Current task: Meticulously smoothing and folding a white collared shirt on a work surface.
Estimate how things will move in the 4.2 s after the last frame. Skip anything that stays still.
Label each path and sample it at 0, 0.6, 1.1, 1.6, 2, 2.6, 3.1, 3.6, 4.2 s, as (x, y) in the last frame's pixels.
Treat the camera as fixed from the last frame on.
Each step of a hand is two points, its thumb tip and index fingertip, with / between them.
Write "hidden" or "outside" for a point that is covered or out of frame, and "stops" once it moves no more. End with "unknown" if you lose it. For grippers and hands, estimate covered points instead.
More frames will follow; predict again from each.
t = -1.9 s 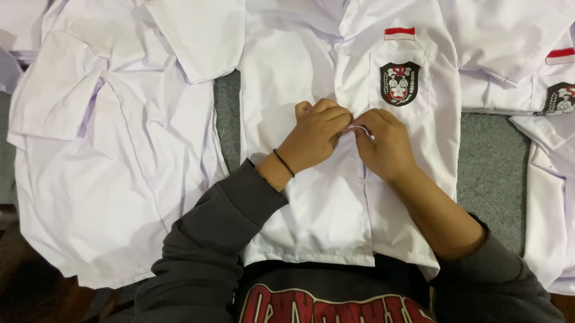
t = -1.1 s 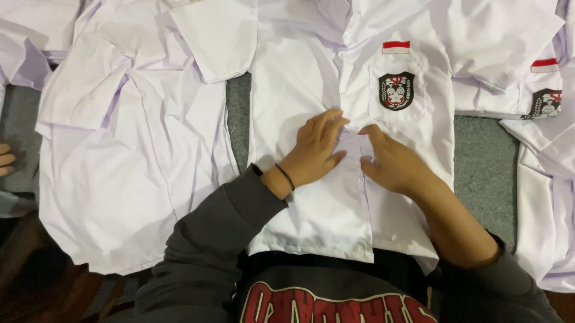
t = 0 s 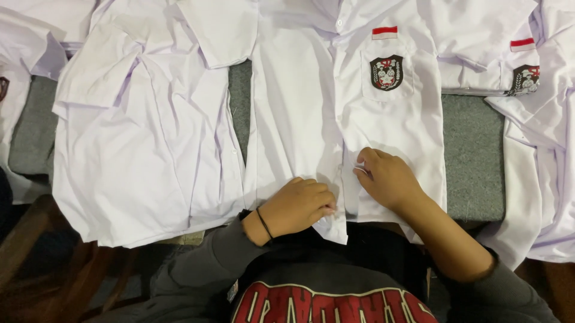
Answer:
left hand: (335, 212)/(327, 211) (344, 170)/(336, 166) (342, 169)/(336, 168) (340, 170)/(335, 167) (338, 168)/(337, 165) (338, 167)/(338, 166) (337, 166)/(337, 166) (337, 162)/(337, 159) (343, 164)/(344, 158)
right hand: (361, 172)/(362, 164) (357, 168)/(355, 163) (352, 169)/(351, 166) (355, 163)/(353, 164) (356, 164)/(352, 168) (355, 165)/(351, 166) (344, 169)/(349, 165) stops

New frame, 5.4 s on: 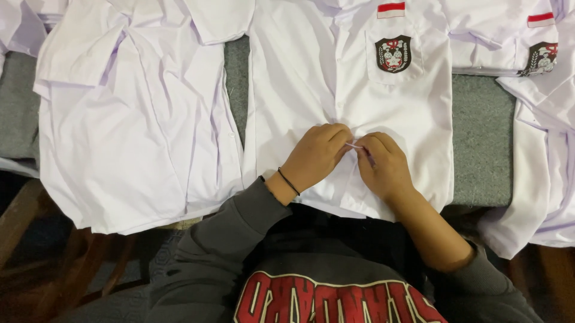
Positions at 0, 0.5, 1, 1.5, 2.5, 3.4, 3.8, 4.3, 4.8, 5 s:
white collared shirt with pocket badge: (343, 63) (343, 64) (343, 63) (342, 61) (328, 137) (326, 130) (325, 130) (327, 130) (330, 134) (338, 140)
left hand: (350, 144)/(349, 142) (345, 140)/(354, 145) (315, 134)/(316, 112) (255, 130)/(259, 111) (275, 147)/(282, 138) (272, 141)/(279, 137) (272, 141)/(279, 137) (274, 146)/(283, 137) (268, 72)/(269, 47) (258, 62)/(246, 26)
right hand: (359, 145)/(358, 146) (360, 144)/(361, 147) (366, 148)/(368, 147) (445, 148)/(455, 132) (375, 63)/(373, 50) outside outside/(429, 6) (431, 119)/(439, 136) (433, 180)/(449, 191) (446, 192)/(468, 202)

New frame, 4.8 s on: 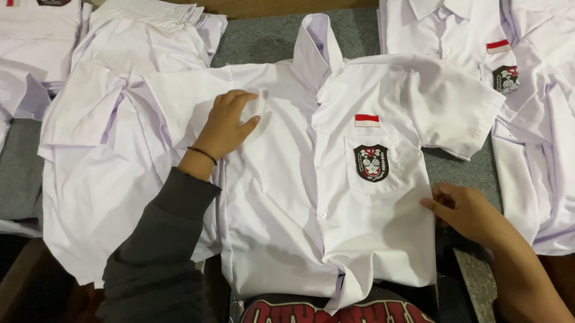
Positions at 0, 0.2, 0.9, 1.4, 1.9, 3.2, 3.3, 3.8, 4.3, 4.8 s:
white collared shirt with pocket badge: (320, 170) (328, 175) (334, 176) (334, 215) (336, 220) (334, 203) stops
left hand: (256, 118)/(255, 96) (247, 108)/(234, 78) (253, 178)/(236, 167) (241, 236)/(241, 233) (317, 118)/(321, 93) (307, 86)/(312, 70) (310, 89)/(323, 82) (313, 101)/(315, 103) (303, 88)/(308, 93) (296, 91)/(302, 89)
right hand: (425, 202)/(441, 212) (439, 213)/(461, 221) (438, 181)/(436, 183) (439, 217)/(469, 223) (384, 99)/(373, 89) (357, 94)/(347, 65) (351, 94)/(339, 72) (338, 97)/(334, 89) (345, 98)/(349, 99) (348, 90)/(346, 95)

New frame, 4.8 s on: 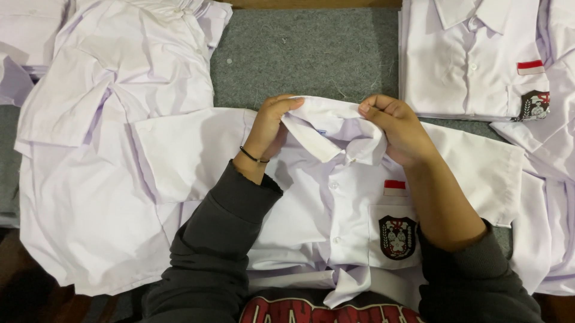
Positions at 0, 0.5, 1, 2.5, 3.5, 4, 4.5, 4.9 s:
left hand: (303, 103)/(310, 101) (299, 102)/(300, 102) (321, 153)/(326, 113) (305, 114)/(312, 109) (309, 110)/(320, 99) (326, 119)/(330, 117) (330, 115)/(337, 119) (342, 128)/(341, 113)
right hand: (362, 107)/(360, 112) (360, 116)/(362, 129) (348, 130)/(350, 132) (359, 119)/(359, 128) (357, 117)/(355, 118) (357, 110)/(358, 111) (353, 126)/(355, 126) (357, 123)/(357, 124)

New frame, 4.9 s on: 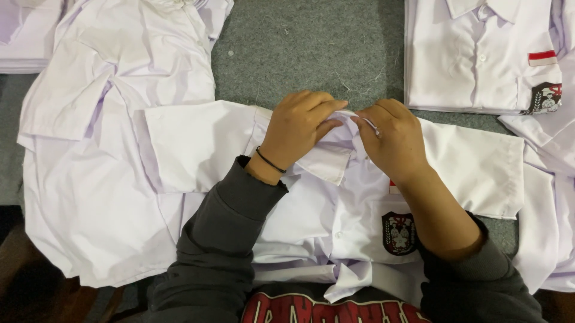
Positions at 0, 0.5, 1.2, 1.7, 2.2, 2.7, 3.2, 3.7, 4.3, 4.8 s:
left hand: (344, 121)/(343, 106) (340, 119)/(337, 117) (334, 116)/(340, 118) (328, 106)/(336, 106) (326, 102)/(337, 106) (378, 150)/(370, 126) (368, 140)/(367, 136) (371, 142)/(366, 134) (361, 133)/(365, 126) (313, 97)/(315, 94)
right hand: (359, 116)/(360, 117) (357, 115)/(359, 113) (355, 115)/(355, 116) (361, 128)/(368, 118) (371, 135)/(364, 119) (381, 108)/(377, 98) (378, 109)/(369, 89) (376, 107)/(365, 100) (383, 99)/(383, 97) (395, 95)/(393, 94)

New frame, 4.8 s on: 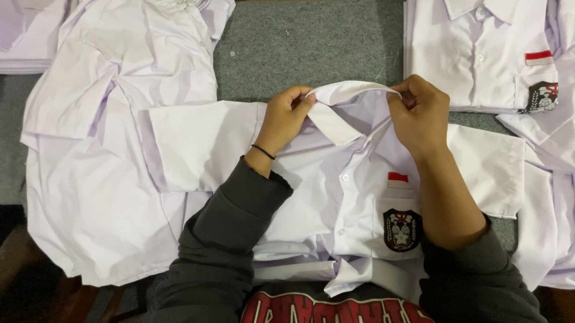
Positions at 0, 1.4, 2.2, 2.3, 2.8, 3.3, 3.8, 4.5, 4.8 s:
left hand: (315, 96)/(317, 93) (329, 110)/(341, 106) (326, 110)/(328, 82) (325, 106)/(325, 84) (324, 121)/(318, 76) (325, 132)/(334, 79) (326, 124)/(325, 71) (344, 120)/(333, 73) (322, 96)/(331, 74)
right hand: (396, 94)/(394, 93) (371, 99)/(370, 98) (376, 89)/(377, 89) (374, 90)/(375, 90) (346, 118)/(358, 106) (346, 134)/(356, 129) (343, 143)/(355, 129) (346, 136)/(355, 135) (347, 139)/(353, 136)

